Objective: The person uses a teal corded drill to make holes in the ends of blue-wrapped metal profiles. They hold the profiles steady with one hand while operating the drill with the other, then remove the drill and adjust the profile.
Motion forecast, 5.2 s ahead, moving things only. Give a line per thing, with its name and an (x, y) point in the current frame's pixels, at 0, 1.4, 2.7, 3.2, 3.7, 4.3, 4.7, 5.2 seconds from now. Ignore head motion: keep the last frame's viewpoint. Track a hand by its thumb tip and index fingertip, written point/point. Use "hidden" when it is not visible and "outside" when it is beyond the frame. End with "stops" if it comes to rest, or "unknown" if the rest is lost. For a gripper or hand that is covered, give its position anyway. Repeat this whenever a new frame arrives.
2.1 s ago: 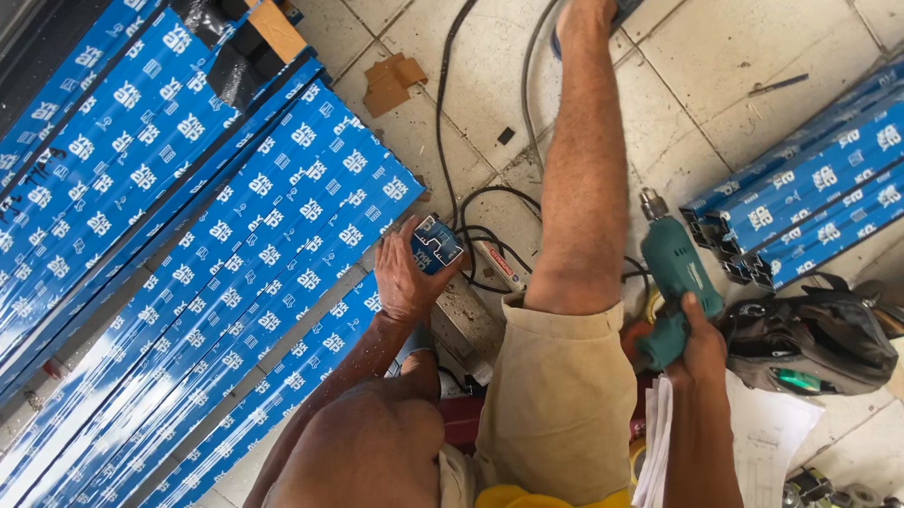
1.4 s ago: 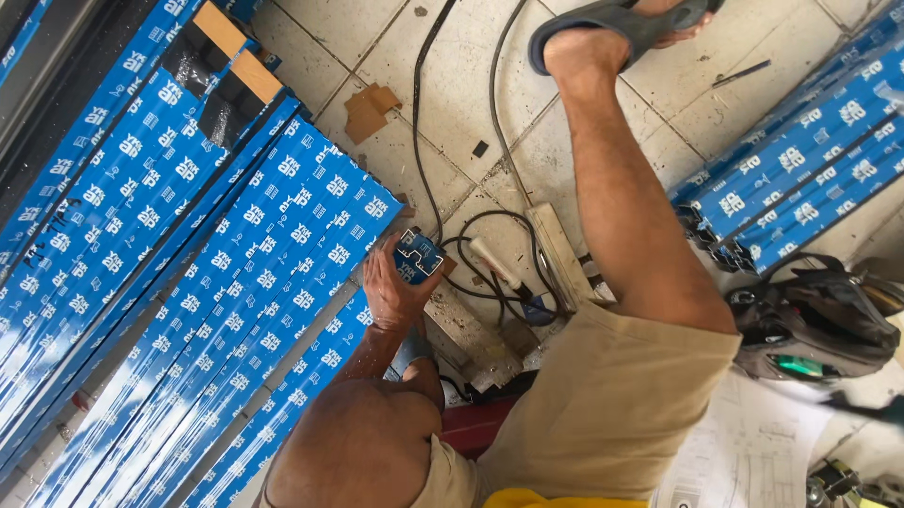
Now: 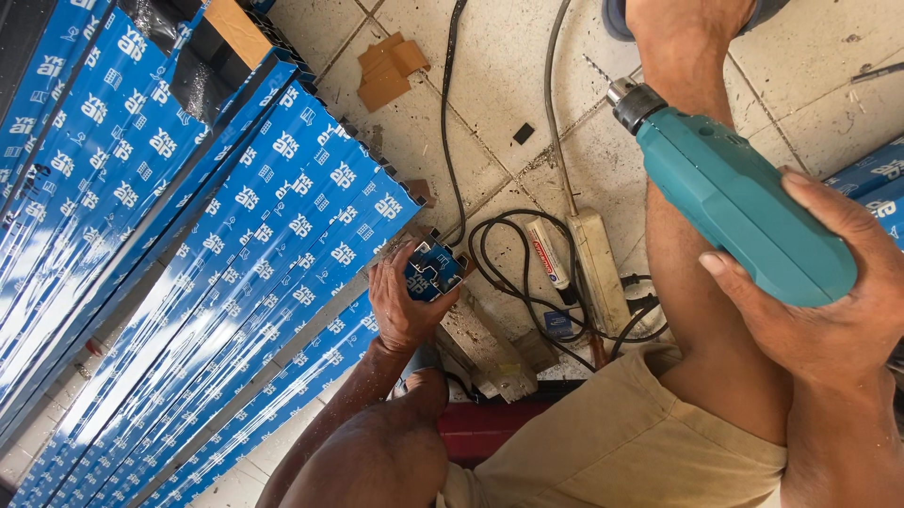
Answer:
teal corded drill: (734, 198) (723, 194) (432, 406) (423, 388) (410, 368) (412, 370) (418, 368) (411, 360)
blue-wrapped metal profile: (282, 391) (282, 392) (278, 400) (291, 396) (290, 394) (289, 396) (281, 399) (266, 412)
left hand: (458, 288)/(413, 245) (460, 287)/(415, 246) (480, 281)/(434, 236) (483, 279)/(435, 231) (482, 276)/(435, 232) (483, 278)/(435, 233) (479, 278)/(433, 235) (467, 280)/(425, 239)
right hand: (708, 251)/(797, 184) (702, 247)/(789, 178) (458, 458)/(428, 380) (446, 438)/(416, 353) (431, 414)/(402, 334) (428, 412)/(407, 337) (440, 414)/(412, 336) (437, 411)/(400, 334)

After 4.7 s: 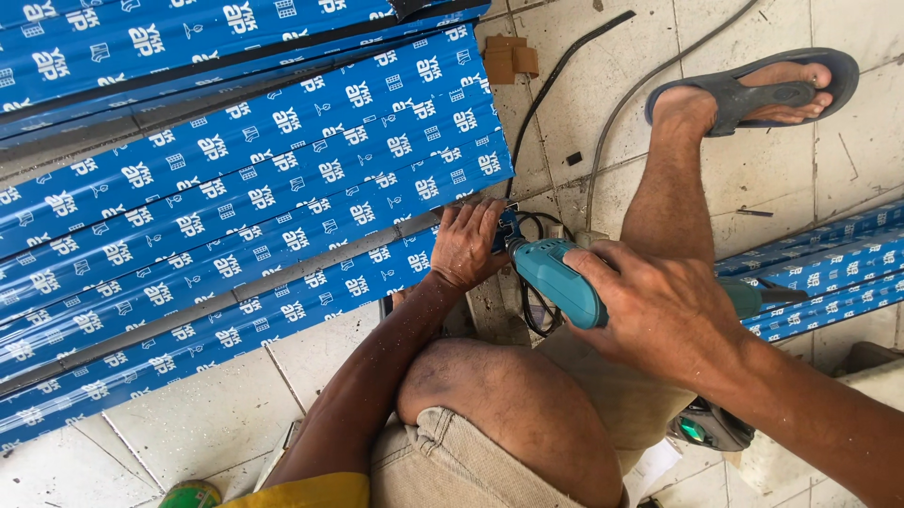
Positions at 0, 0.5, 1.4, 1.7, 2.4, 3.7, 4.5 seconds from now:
teal corded drill: (562, 282) (558, 275) (701, 204) (694, 202) (685, 207) (593, 257) (555, 245)
blue-wrapped metal profile: (261, 317) (261, 321) (352, 290) (349, 291) (335, 298) (276, 309) (270, 311)
right hand: (570, 323)/(570, 254) (565, 321)/(561, 249) (689, 232)/(734, 196) (683, 228)/(722, 195) (675, 231)/(714, 195) (608, 295)/(607, 226) (566, 286)/(570, 213)

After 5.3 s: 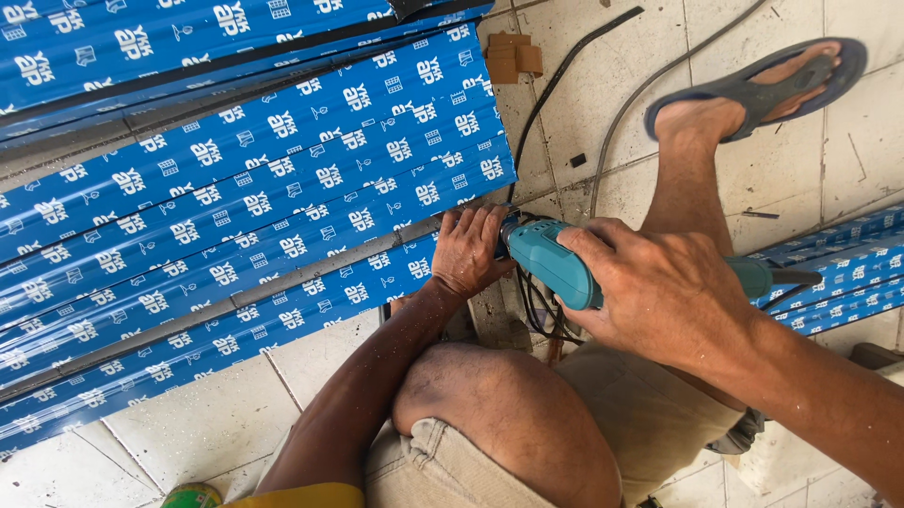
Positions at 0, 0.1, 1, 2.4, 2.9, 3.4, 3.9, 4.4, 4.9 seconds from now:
teal corded drill: (554, 261) (550, 260) (780, 291) (704, 236) (713, 247) (708, 255) (712, 260) stops
blue-wrapped metal profile: (261, 325) (260, 327) (239, 337) (277, 327) stops
blue-wrapped metal profile: (261, 257) (261, 257) (261, 257) (252, 277) (259, 265) stops
left hand: (520, 260)/(503, 208) (521, 259)/(504, 207) (513, 257)/(501, 208) (502, 223)/(479, 169) (502, 210)/(481, 154) (509, 214)/(492, 153) (504, 218)/(482, 157) stops
right hand: (562, 310)/(566, 234) (558, 309)/(561, 232) (763, 331)/(842, 283) (694, 270)/(738, 228) (702, 273)/(745, 237) (699, 280)/(739, 243) (701, 287)/(739, 247) stops

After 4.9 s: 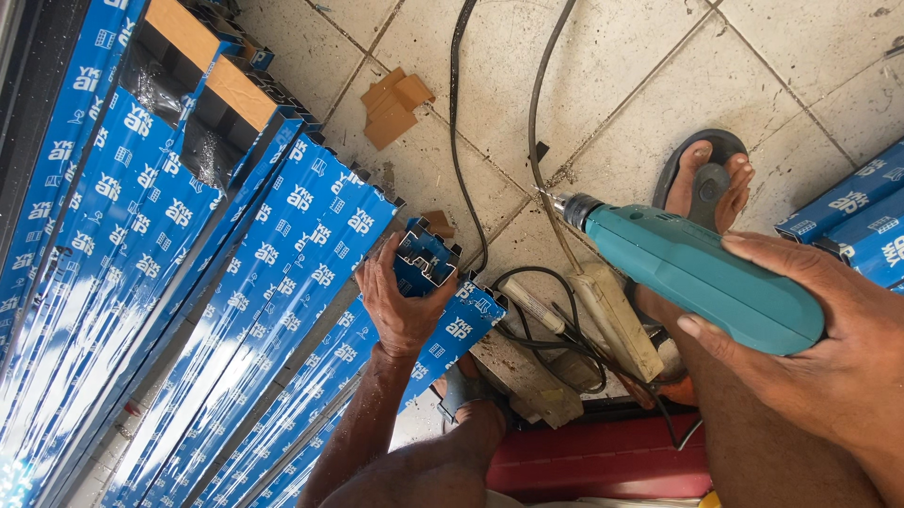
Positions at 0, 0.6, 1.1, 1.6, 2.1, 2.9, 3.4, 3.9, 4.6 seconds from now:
teal corded drill: (699, 275) (699, 276) (686, 277) (683, 282) (471, 394) (397, 377) (392, 379) (397, 376) (393, 365)
blue-wrapped metal profile: (311, 391) (310, 393) (299, 395) (300, 399) (286, 420) (306, 401) (305, 401) (306, 401) (298, 405)
left hand: (456, 275)/(398, 238) (454, 274)/(399, 238) (456, 273)/(400, 237) (455, 272)/(400, 237) (464, 269)/(404, 234) (476, 268)/(409, 229) (477, 266)/(410, 228) (477, 268)/(410, 228) (470, 268)/(407, 229)
right hand: (697, 326)/(744, 236) (694, 323)/(742, 238) (689, 327)/(730, 238) (687, 339)/(726, 243) (501, 435)/(471, 353) (419, 408)/(381, 338) (416, 417)/(375, 339) (421, 412)/(378, 336) (427, 414)/(380, 336)

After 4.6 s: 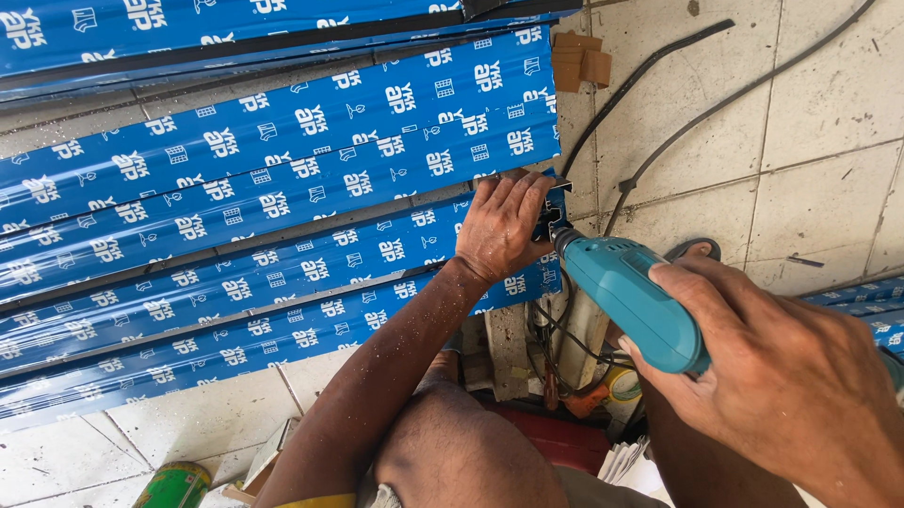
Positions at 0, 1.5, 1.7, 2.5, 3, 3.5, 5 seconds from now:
teal corded drill: (631, 299) (623, 286) (636, 294) (677, 284) (638, 265) (625, 261) (793, 354)
blue-wrapped metal profile: (280, 278) (268, 277) (265, 281) (274, 279) (275, 278) (269, 276) (311, 295)
right hand: (640, 352)/(659, 270) (637, 337)/(648, 257) (648, 366)/(664, 268) (674, 328)/(715, 246) (639, 332)/(671, 228) (629, 323)/(663, 228) (775, 396)/(831, 340)

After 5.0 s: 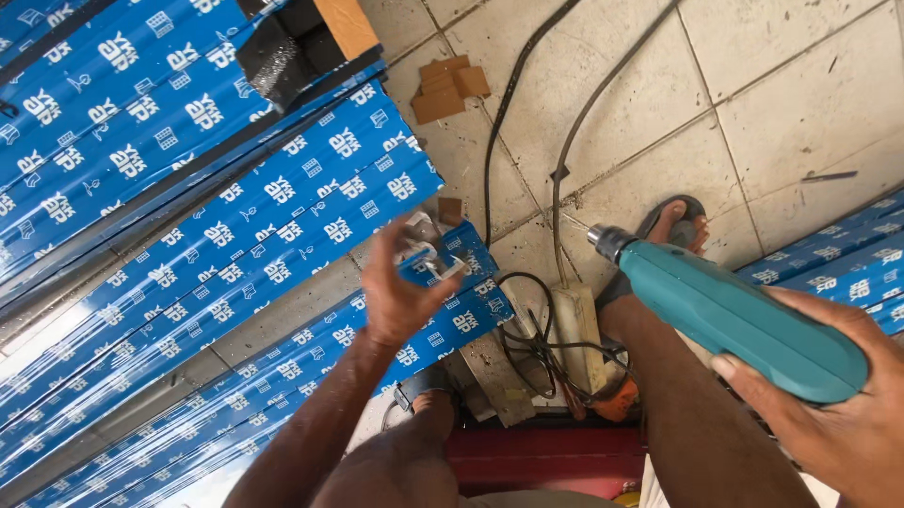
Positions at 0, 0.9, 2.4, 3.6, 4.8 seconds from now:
teal corded drill: (734, 317) (728, 341) (715, 362) (707, 361) (695, 330)
blue-wrapped metal profile: (226, 303) (223, 330) (250, 313) (252, 314) (198, 346)
left hand: (465, 268)/(418, 222) (445, 230)/(406, 178) (448, 230)/(405, 175) (448, 230)/(406, 176) (457, 227)/(415, 174)
right hand: (725, 373)/(774, 290) (714, 385)/(764, 313) (701, 403)/(751, 328) (696, 402)/(744, 328) (691, 387)/(734, 285)

